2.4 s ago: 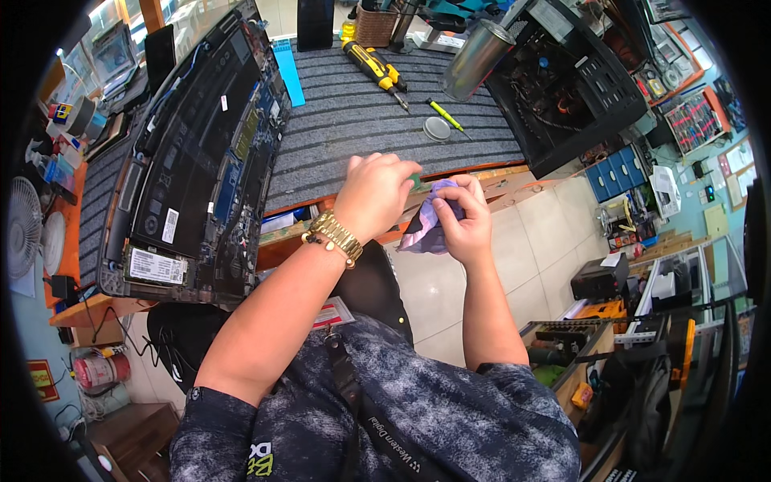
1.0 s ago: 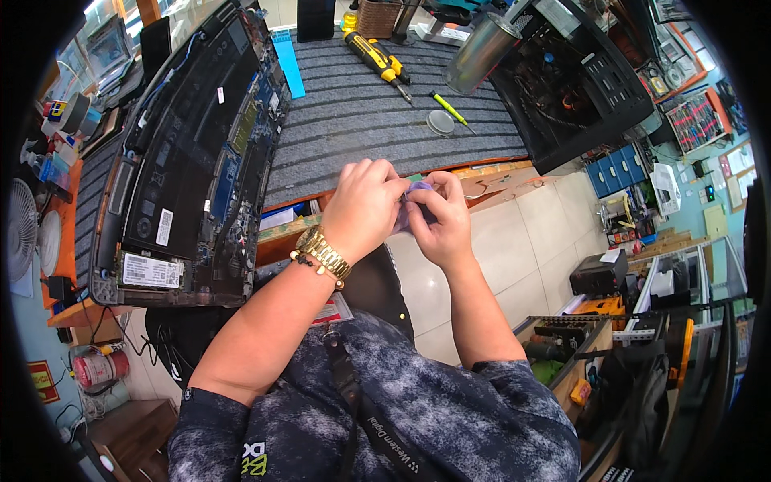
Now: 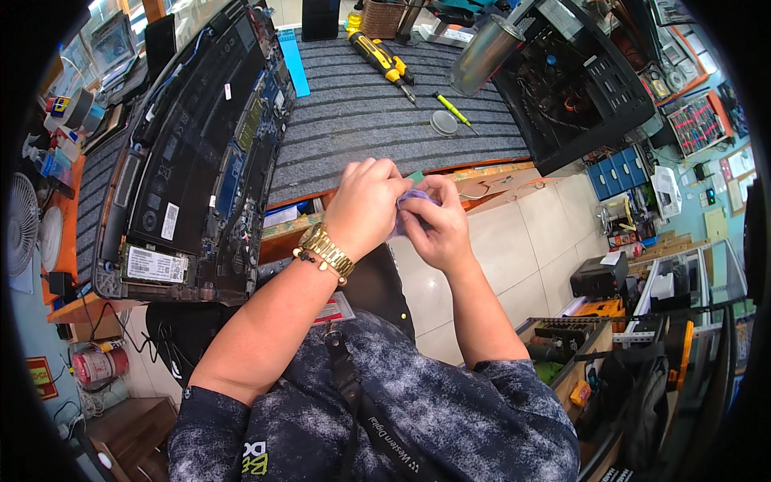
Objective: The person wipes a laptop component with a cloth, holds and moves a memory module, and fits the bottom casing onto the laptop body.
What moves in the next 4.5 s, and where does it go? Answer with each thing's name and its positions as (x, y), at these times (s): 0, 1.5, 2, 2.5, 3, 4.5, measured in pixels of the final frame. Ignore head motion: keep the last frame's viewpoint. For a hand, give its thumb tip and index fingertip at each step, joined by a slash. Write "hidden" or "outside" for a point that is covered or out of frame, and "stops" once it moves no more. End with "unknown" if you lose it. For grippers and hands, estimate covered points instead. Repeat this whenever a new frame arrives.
purple cleaning cloth: (411, 205) (497, 142) stops
green memory module with white label: (413, 178) hidden (202, 59) (214, 62) (214, 64) (208, 66)
left hand: (393, 197)/(409, 186) (384, 280)/(398, 263) (177, 65)/(198, 54) (185, 63)/(207, 52) (190, 66)/(211, 60) (187, 69)/(206, 64)
right hand: (409, 216)/(408, 206) (390, 106)/(399, 83) (253, 150)/(286, 89) (256, 153)/(290, 88) (253, 156)/(290, 87) (253, 160)/(295, 85)

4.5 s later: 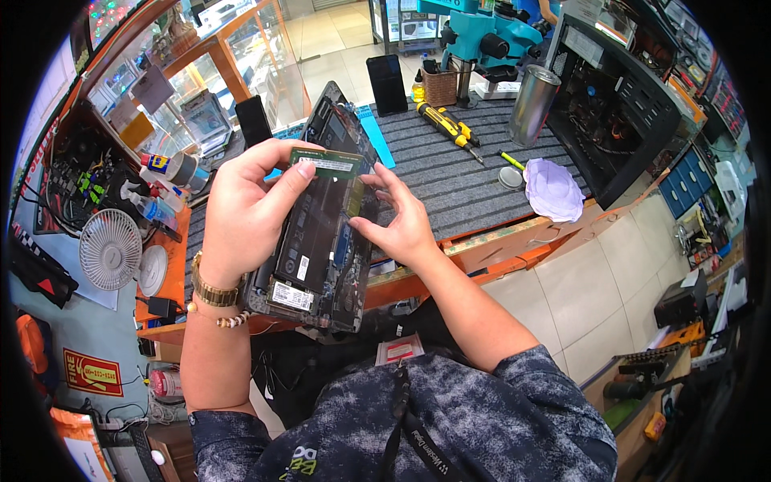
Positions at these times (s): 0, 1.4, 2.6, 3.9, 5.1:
green memory module with white label: (326, 164) (390, 184) (411, 180) (361, 197) (353, 198)
black laptop with exposed internals: (318, 223) (332, 213) (337, 205) (328, 209) (324, 210)
left hand: (313, 167)/(323, 161) (316, 176)/(321, 142) (313, 174)/(317, 148) stops
right hand: (357, 224)/(383, 163) (396, 179)/(392, 180) (405, 184)/(394, 185) (374, 198)/(370, 203) (367, 203)/(363, 206)

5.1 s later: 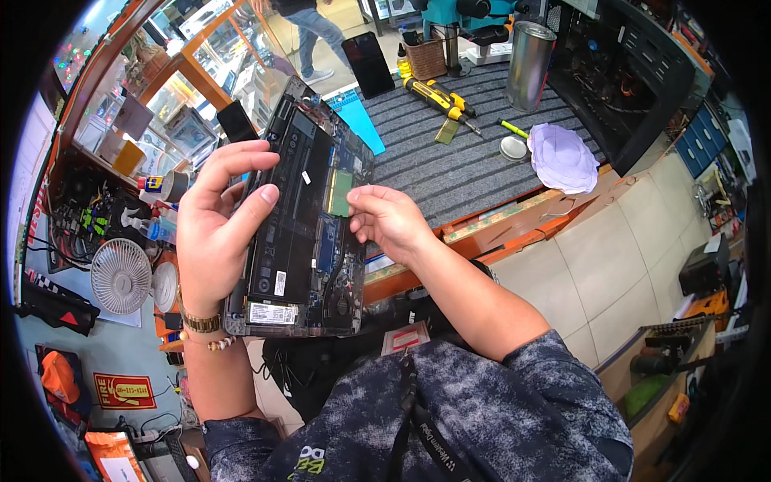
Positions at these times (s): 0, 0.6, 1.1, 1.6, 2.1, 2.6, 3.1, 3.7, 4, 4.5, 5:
black laptop with exposed internals: (304, 214) (303, 215) (303, 214) (305, 216) (305, 213) (318, 235) (318, 235) (318, 235) (318, 235) (318, 235) (320, 244)
left hand: (268, 192)/(274, 162) (268, 192)/(273, 162) (264, 181)/(265, 141) (262, 187)/(272, 144) (262, 187)/(273, 143) (190, 245)/(231, 221) (278, 378)/(279, 373) (341, 346)/(332, 346) (368, 342)/(369, 333) (377, 320)/(387, 310) (376, 317)/(381, 301)
right hand: (354, 197)/(351, 200) (353, 198)/(351, 201) (348, 195)/(350, 203) (344, 191)/(352, 198) (342, 194)/(354, 199) (426, 176)/(430, 178) (464, 153)/(468, 153) (461, 153)/(464, 151) (422, 136)/(421, 132) (318, 133)/(315, 89) (256, 208)/(247, 179)

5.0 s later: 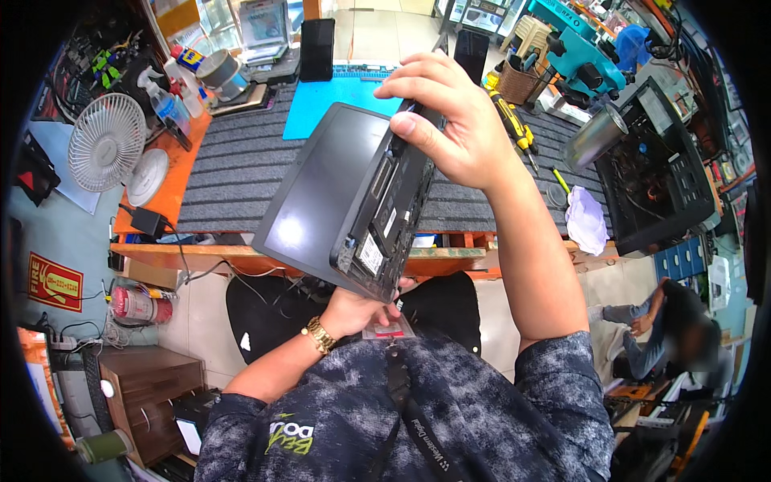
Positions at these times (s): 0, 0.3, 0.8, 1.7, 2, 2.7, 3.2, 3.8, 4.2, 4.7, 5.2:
black laptop with exposed internals: (376, 199) (372, 192) (373, 173) (373, 179) (352, 168) (334, 165) (327, 164) (346, 182) (377, 189) (383, 190) (399, 197)
left hand: (393, 293)/(400, 278) (392, 294)/(401, 281) (333, 291)/(347, 297) (278, 116)/(283, 137) (281, 117)/(286, 133) (271, 121)/(277, 133) (277, 124)/(282, 135) (277, 119)/(281, 134) (281, 125)/(286, 139) (285, 128)/(290, 140) (292, 129)/(298, 139)
right hand: (390, 131)/(391, 97) (404, 118)/(400, 73) (471, 93)/(444, 104) (464, 95)/(447, 116) (460, 97)/(437, 114) (453, 96)/(431, 118) (455, 94)/(430, 118) (462, 98)/(433, 114) (471, 102)/(438, 114) (470, 100)/(438, 112) (479, 101)/(445, 119)

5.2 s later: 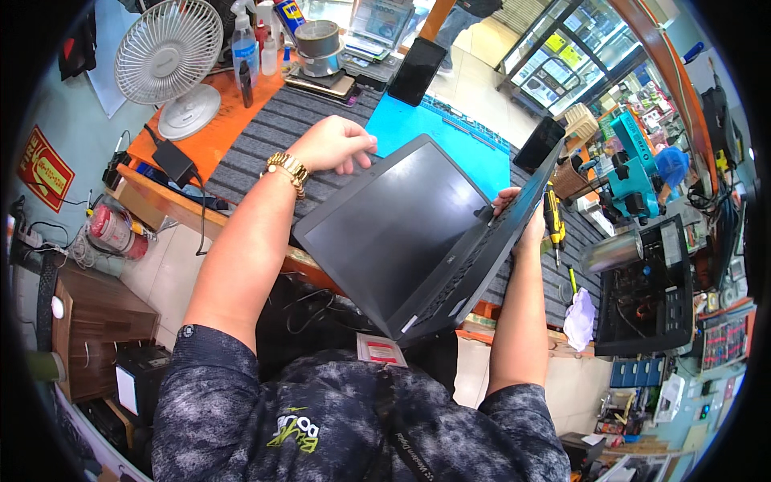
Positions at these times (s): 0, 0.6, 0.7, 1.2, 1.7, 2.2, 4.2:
black laptop with exposed internals: (428, 241) (433, 243) (432, 243) (430, 242) (427, 241) (423, 238) (418, 226)

